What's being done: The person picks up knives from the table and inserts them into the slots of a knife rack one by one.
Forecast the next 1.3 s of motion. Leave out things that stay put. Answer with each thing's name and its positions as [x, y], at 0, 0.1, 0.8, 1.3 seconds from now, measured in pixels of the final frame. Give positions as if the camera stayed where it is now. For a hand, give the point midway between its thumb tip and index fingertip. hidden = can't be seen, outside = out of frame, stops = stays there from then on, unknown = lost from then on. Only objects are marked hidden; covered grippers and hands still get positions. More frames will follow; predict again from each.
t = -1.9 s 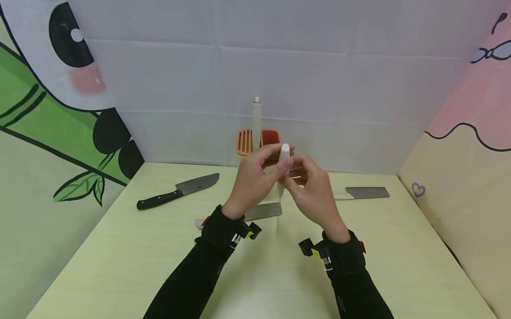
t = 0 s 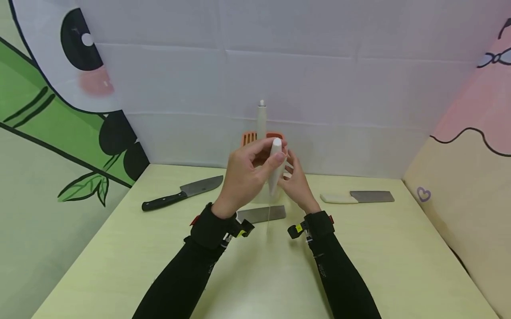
white-handled knife: [272, 188] [272, 188] [264, 171] [252, 122]
left hand: [275, 150] [274, 151] [267, 132] [255, 76]

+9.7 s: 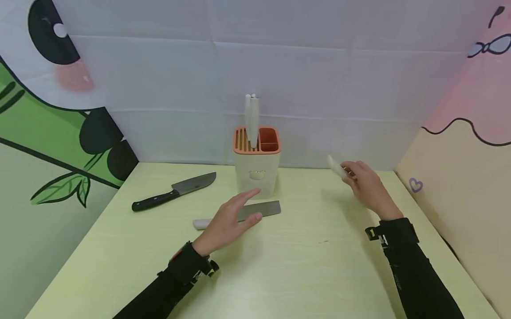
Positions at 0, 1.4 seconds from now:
cream-handled knife: [351, 178] [294, 186]
left hand: [253, 203] [260, 178]
right hand: [334, 173] [291, 179]

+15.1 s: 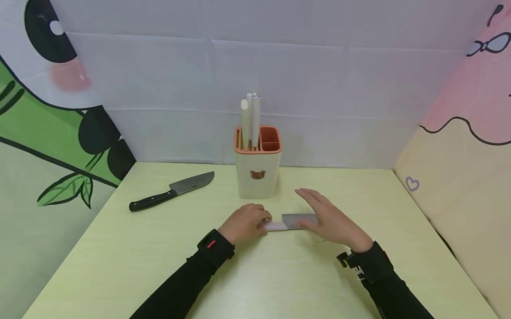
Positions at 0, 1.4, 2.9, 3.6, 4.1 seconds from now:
lilac-handled knife: [287, 222] [292, 212] [287, 192] [285, 184] [282, 181]
left hand: [261, 226] [242, 178] [241, 175] [244, 176] [245, 176]
right hand: [289, 207] [260, 215] [271, 191] [274, 175] [274, 170]

